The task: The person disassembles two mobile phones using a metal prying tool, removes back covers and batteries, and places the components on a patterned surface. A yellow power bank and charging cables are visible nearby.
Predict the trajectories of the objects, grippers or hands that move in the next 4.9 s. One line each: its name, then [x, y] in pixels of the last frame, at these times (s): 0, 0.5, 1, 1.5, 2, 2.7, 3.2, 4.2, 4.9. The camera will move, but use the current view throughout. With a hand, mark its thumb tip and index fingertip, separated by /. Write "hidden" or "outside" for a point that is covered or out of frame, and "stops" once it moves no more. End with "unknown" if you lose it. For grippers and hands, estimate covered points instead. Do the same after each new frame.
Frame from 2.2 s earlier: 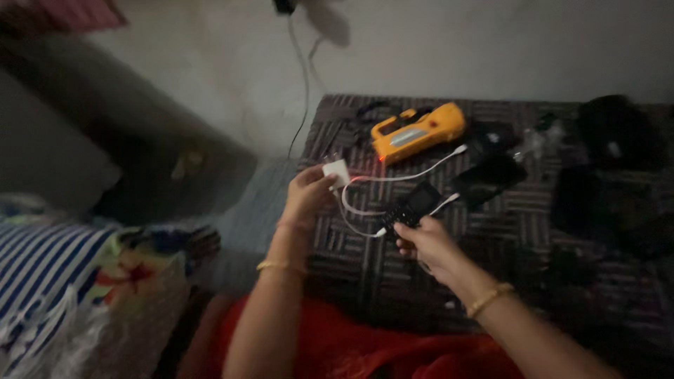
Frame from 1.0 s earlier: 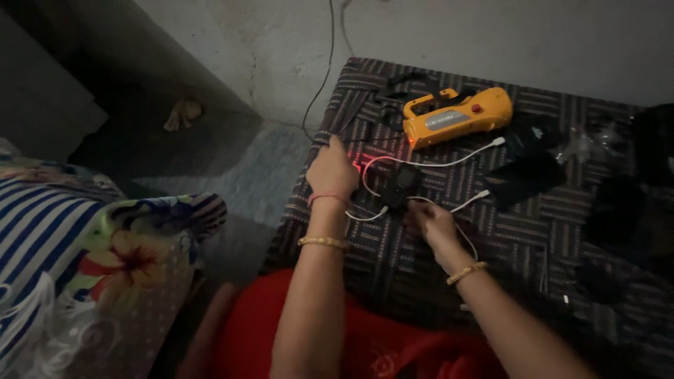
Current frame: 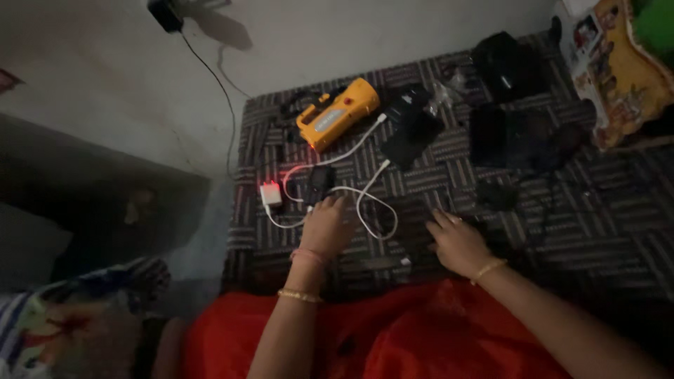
black charger with cord: [495, 196] [495, 196] [495, 196] [481, 194] [402, 188] [254, 170] [233, 180] [357, 187] [305, 174]
left hand: [358, 219]/[349, 196] [391, 235]/[387, 208] [394, 246]/[386, 220] [391, 237]/[388, 217] [388, 188]/[402, 207] [242, 176]/[273, 171] [213, 184]/[244, 172] [336, 173]/[368, 176] [285, 165]/[315, 177]
right hand: [435, 245]/[429, 223] [439, 243]/[437, 220] [438, 234]/[435, 223] [482, 206]/[481, 178] [409, 208]/[397, 165] [400, 219]/[389, 205] [450, 198]/[446, 191] [368, 234]/[375, 244] [511, 169]/[513, 162]

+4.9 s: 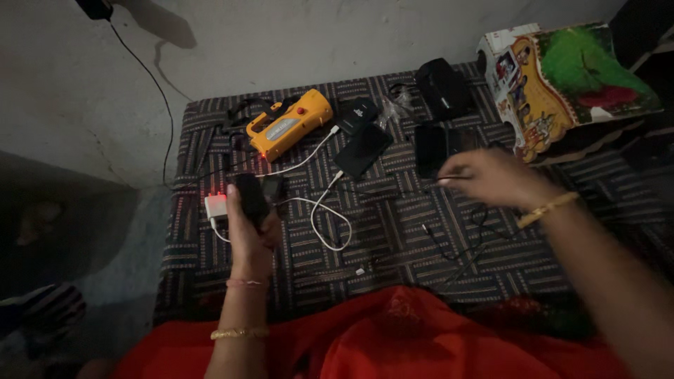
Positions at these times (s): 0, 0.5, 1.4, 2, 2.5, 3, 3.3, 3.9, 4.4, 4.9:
black charger with cord: [251, 197] [317, 207] [335, 220] [342, 221] [335, 221] [355, 202] [365, 200] [375, 201] stops
silver-edged smartphone: [463, 143] [463, 143] [463, 143] [463, 143] [463, 143] [463, 143] [463, 143] [455, 148] [459, 151] [358, 139]
dark keypad phone with black cord: [486, 163] [486, 163] [486, 163] [486, 163] [486, 163] [486, 163] [483, 158] [494, 149] stops
left hand: [228, 188]/[261, 200] [302, 196]/[332, 207] [325, 208]/[359, 228] [333, 212]/[339, 218] [333, 219]/[335, 221] [356, 200]/[351, 196] [357, 206]/[348, 205] [345, 203]/[347, 206] [349, 200]/[352, 204] [304, 181]/[328, 171]
right hand: [446, 185]/[446, 179] [500, 173]/[503, 188] [372, 240]/[371, 241] [448, 206]/[462, 186] [518, 178]/[522, 185] [529, 155]/[534, 159] [435, 191]/[448, 170] [445, 172]/[474, 160] [452, 173]/[456, 178] [368, 178]/[381, 185]

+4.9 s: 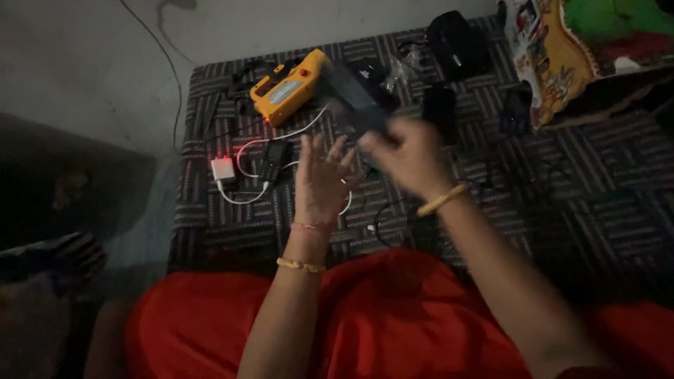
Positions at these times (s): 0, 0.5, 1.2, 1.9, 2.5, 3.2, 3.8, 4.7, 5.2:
silver-edged smartphone: [356, 101] [254, 200] [280, 203] [287, 207] [331, 177] [377, 183] [362, 182] [366, 167] [366, 168]
blue phone back cover: [356, 101] [256, 202] [282, 204] [288, 208] [335, 185] [379, 200] [364, 194] [374, 175] [377, 172]
metal prying tool: hidden hidden hidden hidden hidden [437, 160] [430, 194] [429, 173] [425, 185]
left hand: [304, 145]/[330, 137] [241, 176]/[261, 187] [268, 178]/[285, 196] [268, 179]/[299, 195] [333, 163]/[344, 178] [375, 186]/[405, 200] [356, 179]/[379, 187] [361, 167]/[370, 166] [366, 171]/[368, 165]
right hand: [368, 143]/[383, 151] [436, 262]/[416, 236] [472, 180]/[475, 182] [448, 248]/[457, 247] [487, 156]/[476, 164] [436, 161]/[432, 148] [433, 193]/[426, 187] [428, 167]/[415, 161] [408, 181]/[400, 175]

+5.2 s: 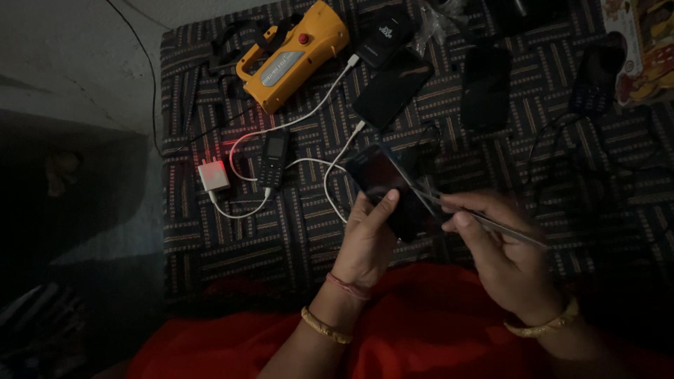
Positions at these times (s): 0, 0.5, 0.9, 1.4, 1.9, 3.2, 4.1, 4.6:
silver-edged smartphone: [395, 194] [399, 192] [438, 217] [440, 225] [428, 229] [416, 221] [416, 220] [421, 213]
blue phone back cover: [408, 185] [420, 179] [439, 183] [438, 194] [424, 203] [407, 189] [412, 190] [420, 195]
metal prying tool: [487, 221] [497, 214] [499, 213] [493, 222] [477, 231] [467, 181] hidden hidden
left hand: [394, 189]/[394, 170] [396, 193]/[393, 183] [431, 216]/[432, 204] [408, 199]/[420, 198] [390, 194]/[406, 212] [397, 197]/[403, 196] [400, 198]/[405, 198] [406, 200]/[405, 198]
right hand: [459, 216]/[446, 199] [471, 199]/[459, 181] [467, 192]/[457, 182] [462, 198]/[452, 194] [446, 214]/[440, 204] [476, 193]/[482, 158] [441, 196]/[432, 183] [449, 205]/[449, 158]

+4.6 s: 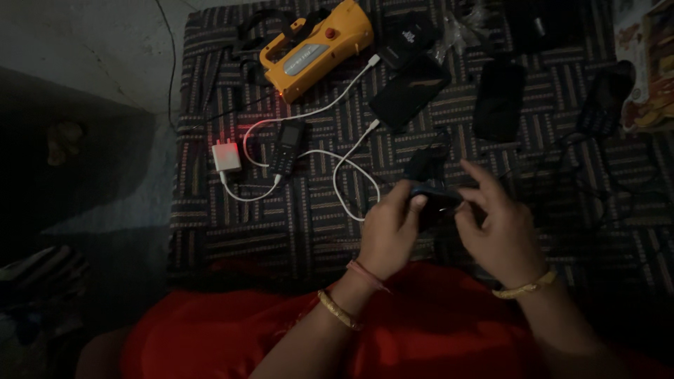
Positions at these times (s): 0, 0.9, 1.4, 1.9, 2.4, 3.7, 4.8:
silver-edged smartphone: [435, 210] [435, 208] [436, 208] [439, 210] [459, 239] [443, 205] [446, 211]
blue phone back cover: [436, 193] [436, 192] [438, 193] [440, 194] [462, 219] [439, 173] [438, 179]
left hand: [423, 195]/[420, 194] [423, 191]/[424, 191] [428, 195]/[427, 191] [432, 200]/[430, 194] [445, 220]/[453, 215] [406, 190]/[415, 168] [413, 212]/[418, 176]
right hand: [462, 205]/[467, 160] [464, 206]/[474, 155] [465, 203]/[473, 157] [467, 204]/[479, 155] [587, 153]/[611, 119] [469, 198]/[467, 187] [472, 196]/[464, 188]

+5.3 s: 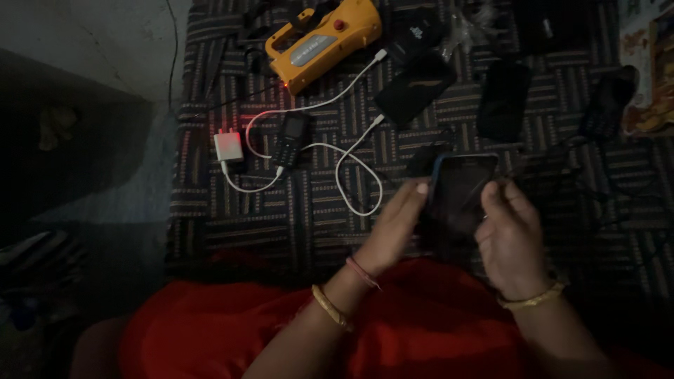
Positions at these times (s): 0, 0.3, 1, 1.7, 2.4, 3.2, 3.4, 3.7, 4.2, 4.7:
silver-edged smartphone: [460, 202] [450, 211] [446, 231] [440, 233] [444, 237] [445, 220] [444, 219] [438, 213] [393, 210] [374, 190]
blue phone back cover: [436, 184] [442, 191] [457, 208] [451, 208] [451, 220] [451, 232] [451, 231] [458, 226] [452, 225] [452, 216]
left hand: [422, 189]/[439, 186] [417, 188]/[422, 220] [448, 210]/[421, 226] [435, 199]/[414, 217] [426, 192]/[415, 230] [475, 242]/[439, 196] [468, 237]/[441, 195] [458, 224]/[445, 195] [407, 184]/[409, 169] [349, 157]/[395, 149]
right hand: [492, 186]/[475, 187] [505, 181]/[477, 180] [483, 196]/[472, 184] [480, 196]/[442, 208] [478, 193]/[454, 193] [484, 202]/[474, 190] [485, 202]/[480, 192] [483, 198]/[480, 189] [497, 193]/[497, 185] [508, 185]/[498, 180]

